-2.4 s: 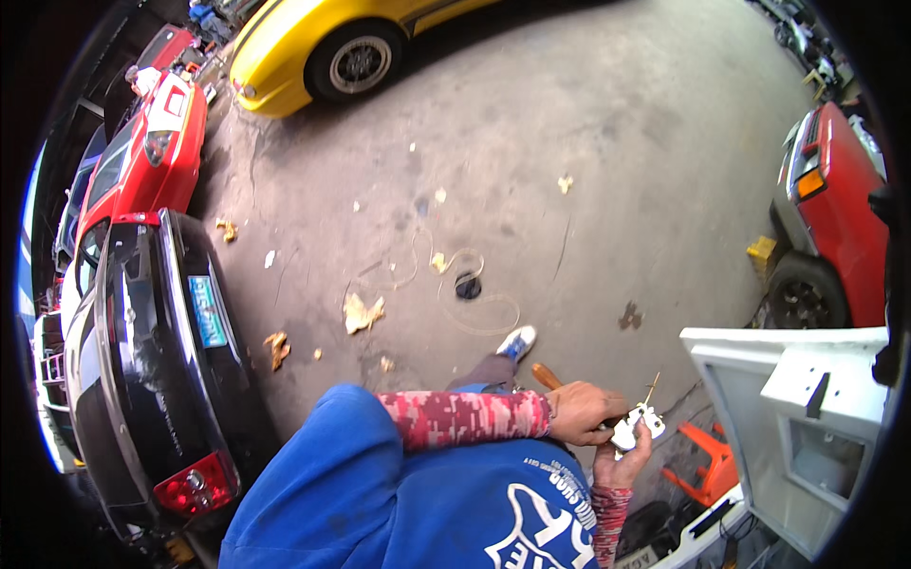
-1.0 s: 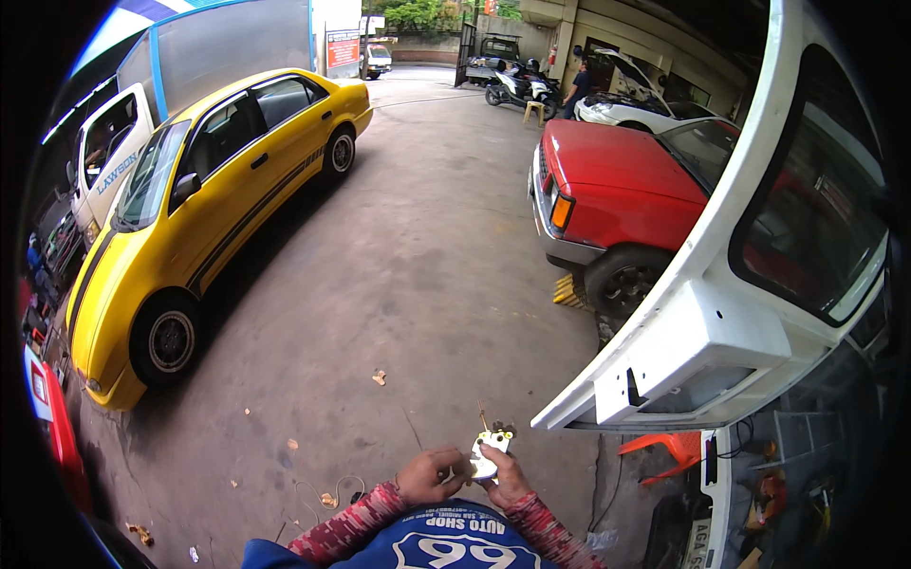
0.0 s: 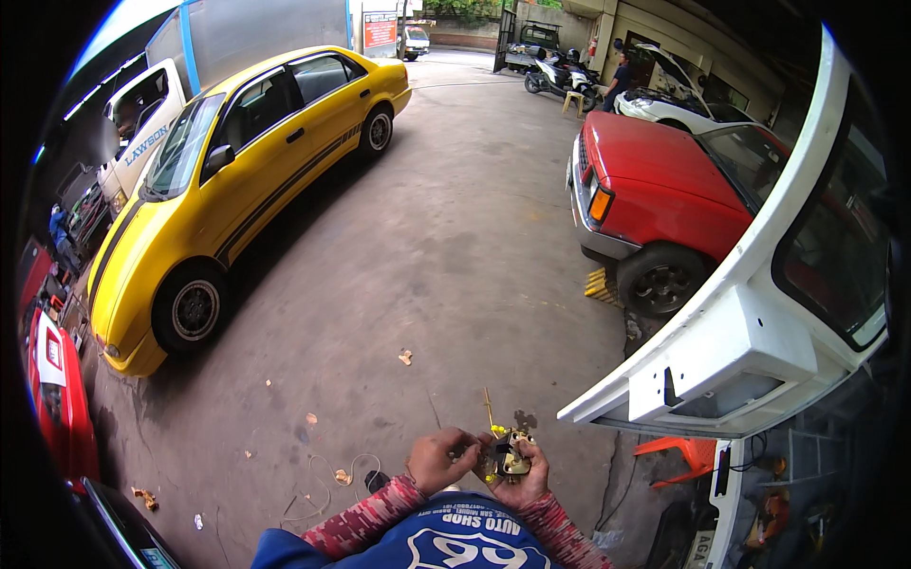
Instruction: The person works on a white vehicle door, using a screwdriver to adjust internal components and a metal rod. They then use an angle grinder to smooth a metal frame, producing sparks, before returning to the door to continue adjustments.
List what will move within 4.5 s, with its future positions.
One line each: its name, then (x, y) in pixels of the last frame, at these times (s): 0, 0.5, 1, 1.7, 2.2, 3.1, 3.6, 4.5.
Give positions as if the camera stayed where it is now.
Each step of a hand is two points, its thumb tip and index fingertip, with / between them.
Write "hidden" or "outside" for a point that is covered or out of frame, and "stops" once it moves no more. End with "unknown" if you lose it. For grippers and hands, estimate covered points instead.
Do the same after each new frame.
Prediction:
brass door latch with metal rod: (508, 454) (508, 458) (513, 453) (513, 455) (519, 457) (538, 464) (537, 465) (521, 456)
left hand: (476, 450)/(471, 445) (476, 452)/(475, 449) (470, 452)/(470, 455) (498, 465)/(504, 456) (493, 450)/(497, 444) (491, 470)/(493, 460) (500, 468)/(502, 456) (497, 482)/(500, 467)
right hand: (526, 442)/(495, 429) (524, 446)/(494, 437) (529, 442)/(501, 436) (544, 439)/(508, 437) (547, 438)/(503, 438) (569, 446)/(527, 443) (566, 448)/(527, 445) (514, 469)/(504, 453)

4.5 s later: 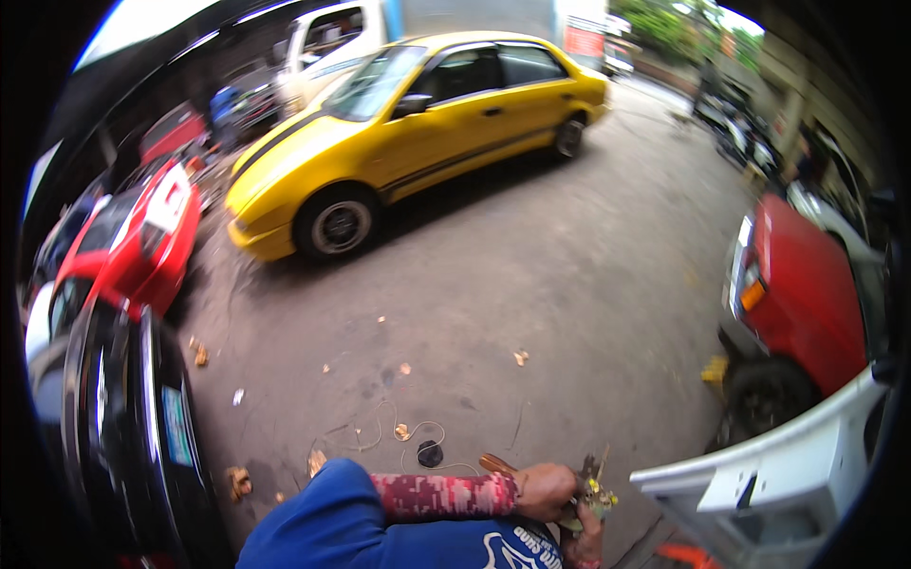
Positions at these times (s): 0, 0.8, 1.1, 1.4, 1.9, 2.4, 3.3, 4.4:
brass door latch with metal rod: (594, 498) (581, 491) (585, 496) (588, 498) (596, 520) (593, 527) (589, 524) outside
left hand: (563, 511)/(573, 499) (557, 507)/(559, 494) (569, 516)/(575, 499) (571, 506)/(577, 492) (572, 503)/(573, 493) (574, 496)/(571, 493) (568, 489)/(569, 485) outside/(714, 568)
right hand: (582, 507)/(580, 489) (564, 500)/(564, 482) (575, 504)/(568, 489) (581, 502)/(577, 484) (587, 519)/(590, 496) (583, 524)/(588, 502) (582, 520)/(586, 498) outside

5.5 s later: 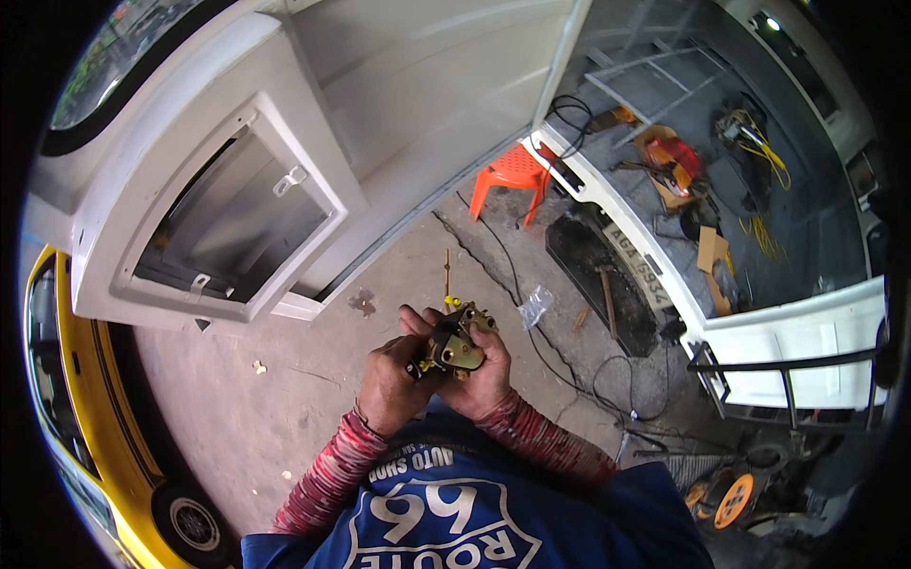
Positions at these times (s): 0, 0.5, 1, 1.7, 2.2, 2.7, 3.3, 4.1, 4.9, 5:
brass door latch with metal rod: (455, 344) (451, 362) (411, 362) (422, 329) (422, 301) (427, 298) (347, 323) (263, 282) (222, 259) (217, 262)
orange-handled screwdriver: hidden hidden hidden hidden hidden hidden hidden (296, 355) (313, 427) (312, 435)
white van door with window: (285, 100) (285, 100) (285, 100) (285, 100) (285, 100) (285, 100) (285, 100) (285, 100) (285, 100) (270, 83)
left hand: (440, 375)/(430, 351) (436, 390)/(430, 365) (384, 378)/(380, 361) (299, 220)/(295, 204) (319, 217)/(309, 221) (271, 214)/(270, 220) (388, 347)/(318, 308) (250, 285)/(265, 287) (252, 379)/(285, 366) (252, 390)/(285, 376)
right hand: (482, 323)/(426, 310) (475, 352)/(436, 332) (431, 353)/(394, 336) (416, 355)/(391, 324) (426, 330)/(387, 300) (429, 328)/(394, 285) (358, 369)/(332, 293) (294, 311)/(257, 261) (247, 281)/(224, 239) (242, 285)/(220, 244)

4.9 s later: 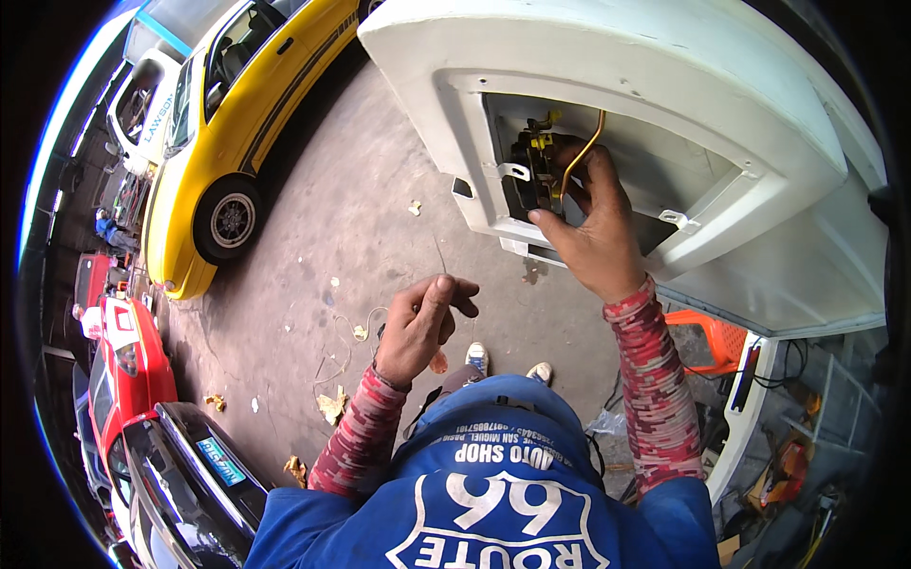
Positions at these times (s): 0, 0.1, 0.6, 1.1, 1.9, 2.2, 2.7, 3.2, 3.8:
brass door latch with metal rod: (541, 168) (533, 162) (557, 181) (578, 198) (596, 187) (600, 188) (630, 201) (601, 229) (553, 217)
orange-handled screwdriver: (438, 360) (427, 358) (396, 316) (409, 306) (428, 293) (428, 289) (417, 288) (419, 290) (422, 293)
white van door with window: (705, 107) (710, 99) (686, 85) (679, 82) (681, 56) (687, 52) (716, 70) (725, 91) (715, 89)
left hand: (446, 275)/(475, 291) (432, 276)/(463, 293) (424, 233)/(450, 243) (483, 240)/(483, 216) (491, 246)/(487, 211) (490, 244)/(489, 210) (472, 236)/(473, 217) (499, 268)/(518, 257) (512, 265)/(527, 224)
right hand: (538, 209)/(563, 159) (529, 205)/(553, 155) (522, 201)/(538, 136) (591, 223)/(595, 175) (609, 182)/(605, 157) (619, 175)/(612, 155) (649, 217)/(662, 186) (635, 192)/(641, 183) (586, 230)/(576, 216)

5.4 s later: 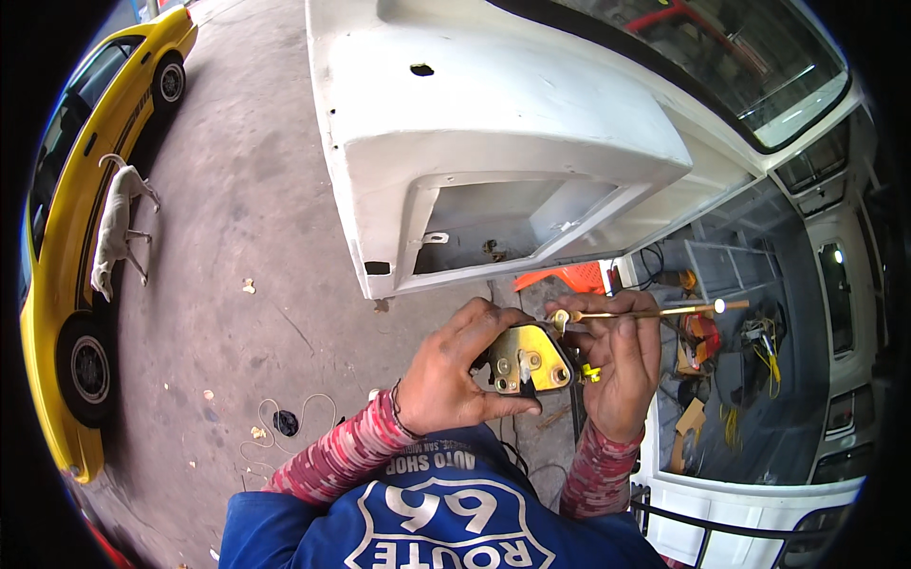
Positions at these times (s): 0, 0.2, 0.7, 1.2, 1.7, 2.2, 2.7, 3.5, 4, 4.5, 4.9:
brass door latch with metal rod: (531, 358) (507, 338) (510, 331) (443, 354) (462, 396) (466, 394) (429, 381) (412, 423) (442, 410) (432, 338) (440, 324)
orange-handled screwdriver: hidden hidden hidden hidden hidden hidden (318, 414) (269, 380) (280, 387) (247, 383) (281, 361)
left hand: (532, 414)/(521, 320) (530, 396)/(499, 295) (521, 400)/(483, 283) (452, 416)/(433, 337) (502, 328)/(483, 337) (494, 278)/(477, 289) (321, 307)/(335, 318) (273, 357)/(279, 367) (278, 367)/(290, 373) (248, 376)/(259, 384) (289, 355)/(290, 371)
right hand: (631, 314)/(607, 301) (617, 321)/(583, 290) (524, 378)/(536, 259) (422, 380)/(424, 325) (425, 419)/(459, 333) (456, 429)/(458, 342) (424, 407)/(446, 325) (388, 446)/(423, 363) (413, 435)/(448, 350) (401, 364)/(425, 273) (412, 353)/(445, 265)

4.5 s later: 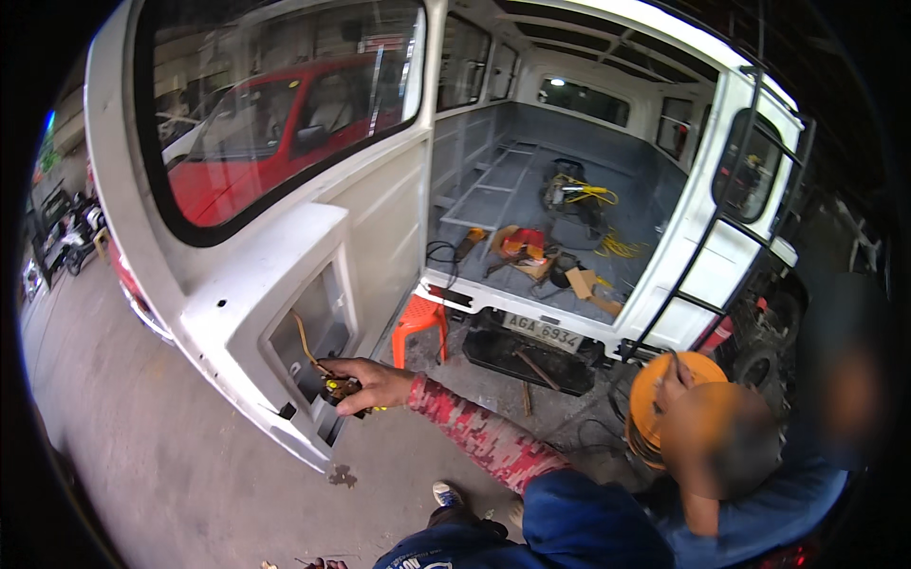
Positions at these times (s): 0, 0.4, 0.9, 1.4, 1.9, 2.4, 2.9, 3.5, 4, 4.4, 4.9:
brass door latch with metal rod: (343, 391) (345, 388) (315, 375) (333, 352) (330, 363) (330, 377) (342, 388) (314, 383) (317, 355) (307, 373) (299, 368)
orange-handled screwdriver: (313, 563) (311, 520) (315, 540) (321, 561) (323, 561) (333, 553) (339, 552) (280, 512) (251, 461) stops
white van door with window: (299, 220) (299, 220) (299, 220) (299, 220) (299, 220) (299, 220) (299, 220) (299, 220) (294, 248) (296, 261) (286, 254)
left hand: (309, 559)/(320, 556) (312, 513)/(322, 521) (304, 536)/(312, 534) (310, 554)/(317, 550) (311, 553)/(316, 549) (321, 547)/(325, 541) (330, 547)/(332, 540) (280, 500)/(286, 501) (253, 446)/(259, 450) stops
right hand: (340, 415)/(310, 368) (347, 412)/(320, 361) (316, 401)/(296, 347) (326, 369)/(306, 329) (340, 385)/(301, 342) (341, 400)/(295, 361) (367, 407)/(306, 365) (329, 405)/(282, 359) (319, 379)/(294, 322) (308, 395)/(280, 345) (304, 392)/(276, 356)

